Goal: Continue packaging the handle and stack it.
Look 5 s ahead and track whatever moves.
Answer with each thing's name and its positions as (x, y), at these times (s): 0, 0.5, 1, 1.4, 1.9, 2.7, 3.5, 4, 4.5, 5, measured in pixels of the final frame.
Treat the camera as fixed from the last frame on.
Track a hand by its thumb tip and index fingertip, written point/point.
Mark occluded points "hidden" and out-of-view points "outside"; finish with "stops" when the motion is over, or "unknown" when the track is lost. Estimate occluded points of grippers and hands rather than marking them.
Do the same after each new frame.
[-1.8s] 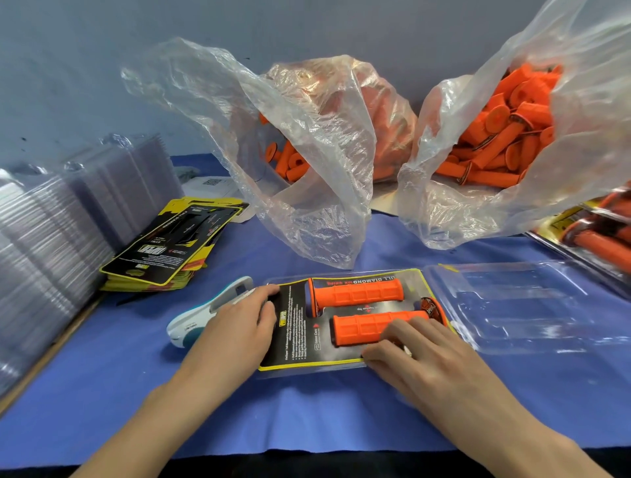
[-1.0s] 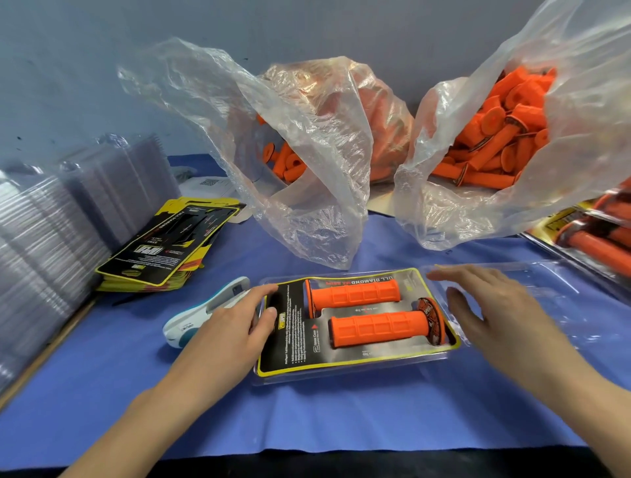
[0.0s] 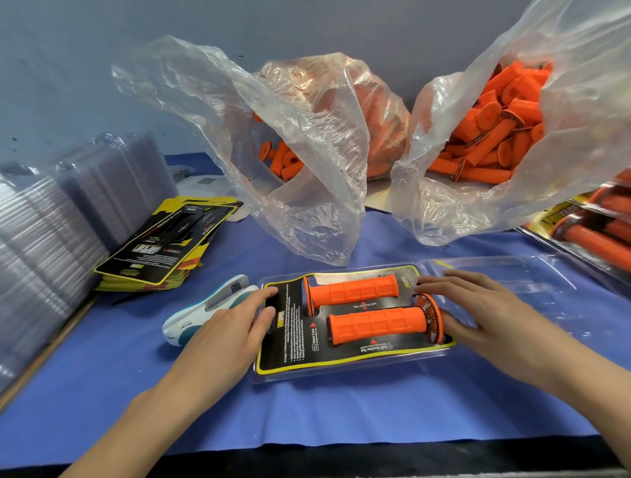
clear blister pack with orange handle grips: (349, 318) (350, 316) (348, 318) (346, 322) (345, 319) (347, 319) (367, 322) stops
left hand: (269, 305)/(278, 284) (266, 299)/(267, 272) (254, 304)/(261, 286) (255, 304)/(262, 285) (250, 282)/(261, 314) (263, 309)/(262, 333) (284, 313)/(281, 329) (289, 317)/(287, 331) (278, 322)/(283, 324) (296, 334)/(292, 337)
right hand: (433, 314)/(410, 284) (554, 345)/(568, 328) (515, 317)/(533, 296) (472, 324)/(468, 301) (420, 371)/(401, 350) (426, 307)/(413, 318) (435, 291)/(435, 314) (359, 364)/(344, 351) (347, 364)/(350, 359) (348, 364)/(349, 360)

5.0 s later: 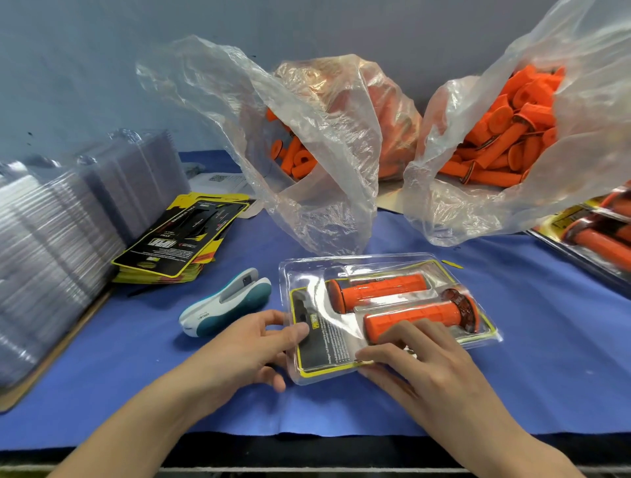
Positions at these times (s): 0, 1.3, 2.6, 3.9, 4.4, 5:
clear blister pack with orange handle grips: (385, 314) (380, 318) (382, 309) (386, 295) stops
teal and white stapler: (226, 304) (226, 304) (226, 304) (235, 301) (282, 358) (316, 349)
left hand: (312, 328)/(306, 331) (300, 333)/(311, 338) (333, 318)/(321, 317) (253, 286)/(243, 297) (315, 324)/(311, 367) (338, 298)/(348, 344)
right hand: (364, 358)/(364, 354) (360, 366)/(361, 363) (371, 365)/(349, 349) (387, 341)/(358, 327) (383, 341)/(362, 320) (377, 329)/(358, 320)

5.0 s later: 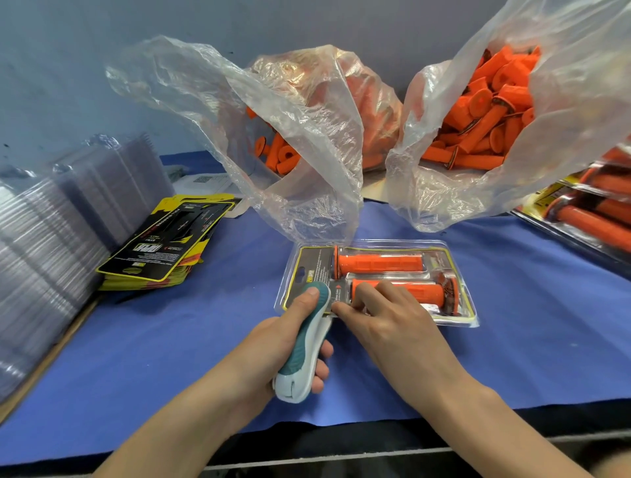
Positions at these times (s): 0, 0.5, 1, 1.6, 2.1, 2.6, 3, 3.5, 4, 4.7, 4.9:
clear blister pack with orange handle grips: (375, 281) (374, 282) (377, 283) (379, 282) (350, 297) (386, 289) (398, 290) (382, 300) (375, 284) (381, 274) (379, 272)
teal and white stapler: (305, 342) (308, 339) (309, 343) (303, 340) (195, 287) (180, 301) stops
left hand: (323, 289)/(337, 334) (324, 285)/(339, 328) (328, 285)/(345, 323) (328, 285)/(343, 325) (228, 277)/(196, 301) (273, 266)/(271, 263) (367, 326)/(370, 328) (336, 297)/(345, 304) (317, 291)/(320, 297) (299, 283)/(316, 290) (296, 284)/(316, 295)
right hand: (365, 317)/(346, 310) (356, 324)/(343, 318) (341, 317)/(322, 278) (343, 313)/(325, 276) (319, 328)/(309, 332) (489, 332)/(430, 320) (384, 362)/(375, 333) (422, 346)/(397, 349) (415, 330)/(412, 334) (407, 315)/(396, 307) (424, 324)/(399, 302)

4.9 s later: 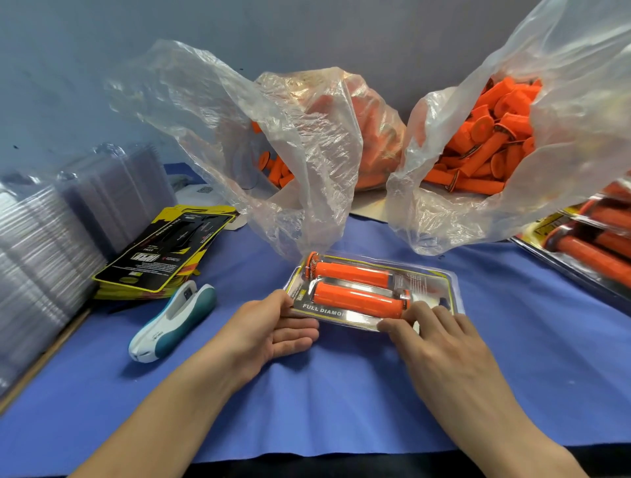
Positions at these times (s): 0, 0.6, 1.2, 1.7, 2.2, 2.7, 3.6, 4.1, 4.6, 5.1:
clear blister pack with orange handle grips: (375, 295) (372, 295) (369, 295) (362, 294) (361, 292) (357, 292) (357, 294) (355, 295) (370, 300) (370, 293)
teal and white stapler: (173, 321) (173, 321) (173, 321) (173, 321) (211, 333) (282, 354) (304, 353) (304, 356) (311, 371) (243, 362)
left hand: (291, 303)/(311, 315) (288, 298)/(292, 309) (295, 286)/(294, 301) (239, 279)/(216, 270) (245, 308)/(215, 337) (300, 306)/(303, 356) (324, 304)/(333, 343) (327, 306)/(333, 341) (334, 314)/(340, 357) (286, 325)/(255, 367)
right hand: (419, 352)/(394, 327) (385, 335)/(359, 319) (385, 337)/(359, 325) (377, 341)/(355, 327) (374, 323)/(339, 315) (370, 324)/(337, 315) (357, 329)/(335, 322) (353, 326)/(337, 318) (337, 342)/(325, 316) (357, 339)/(337, 323)

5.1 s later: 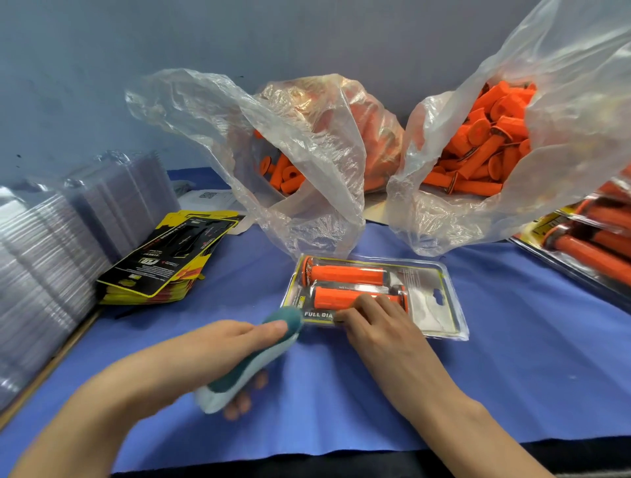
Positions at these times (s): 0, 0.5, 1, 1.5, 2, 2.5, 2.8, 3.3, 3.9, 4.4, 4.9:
clear blister pack with orange handle grips: (373, 294) (367, 295) (380, 307) (382, 319) (368, 306) (371, 309) (374, 311) (394, 314) (404, 307) (409, 309) (411, 311)
teal and white stapler: (251, 362) (180, 319) stops
left hand: (291, 325)/(262, 367) (261, 280)/(261, 283) (309, 332)/(317, 337) (297, 303)/(303, 328) (292, 303)/(300, 314) (305, 322)/(312, 321) (285, 300)/(284, 298) (334, 342)/(342, 340) (360, 344)/(350, 342) (367, 359)/(360, 352) (379, 370)/(363, 365)
right hand: (361, 339)/(341, 324) (349, 327)/(346, 329) (333, 358)/(324, 360) (328, 364)/(330, 373) (341, 364)/(328, 349) (327, 356)/(320, 345) (344, 365)/(328, 344) (373, 384)/(360, 358) (393, 354)/(393, 356) (401, 360)/(396, 359) (391, 363)/(393, 367)

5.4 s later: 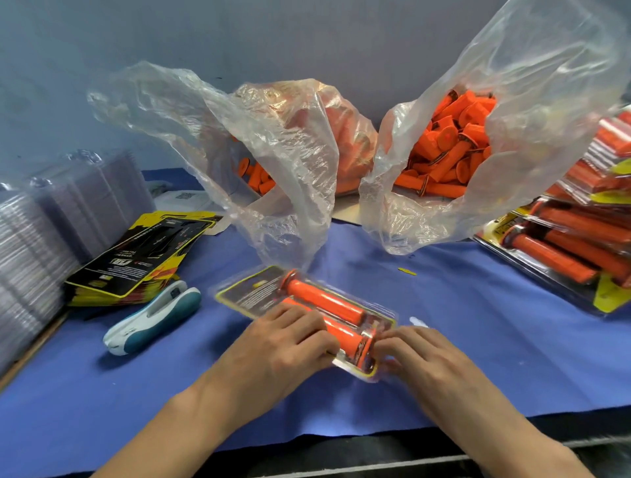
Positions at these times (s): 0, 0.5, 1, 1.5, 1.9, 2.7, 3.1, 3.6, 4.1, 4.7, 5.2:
clear blister pack with orange handle grips: (308, 315) (304, 314) (306, 310) (329, 300) (337, 299) (340, 300) (343, 302) (348, 303) (346, 299) (349, 301) (350, 303)
left hand: (339, 344)/(329, 348) (312, 345)/(299, 348) (331, 349)/(317, 352) (291, 334)/(285, 339) (278, 336)/(271, 337) (295, 350)/(294, 349) (296, 353)/(298, 350) (292, 366)/(290, 338) (289, 342)/(291, 334) (296, 356)/(294, 345) (301, 327)/(299, 321)
right hand: (380, 368)/(373, 364) (405, 339)/(381, 354) (350, 370)/(347, 354) (393, 336)/(388, 337) (396, 337)/(394, 341) (394, 355)/(361, 335) (425, 350)/(408, 334) (435, 346)/(429, 334) (386, 338)/(373, 326) (354, 345)/(351, 343) (347, 322)/(346, 321)

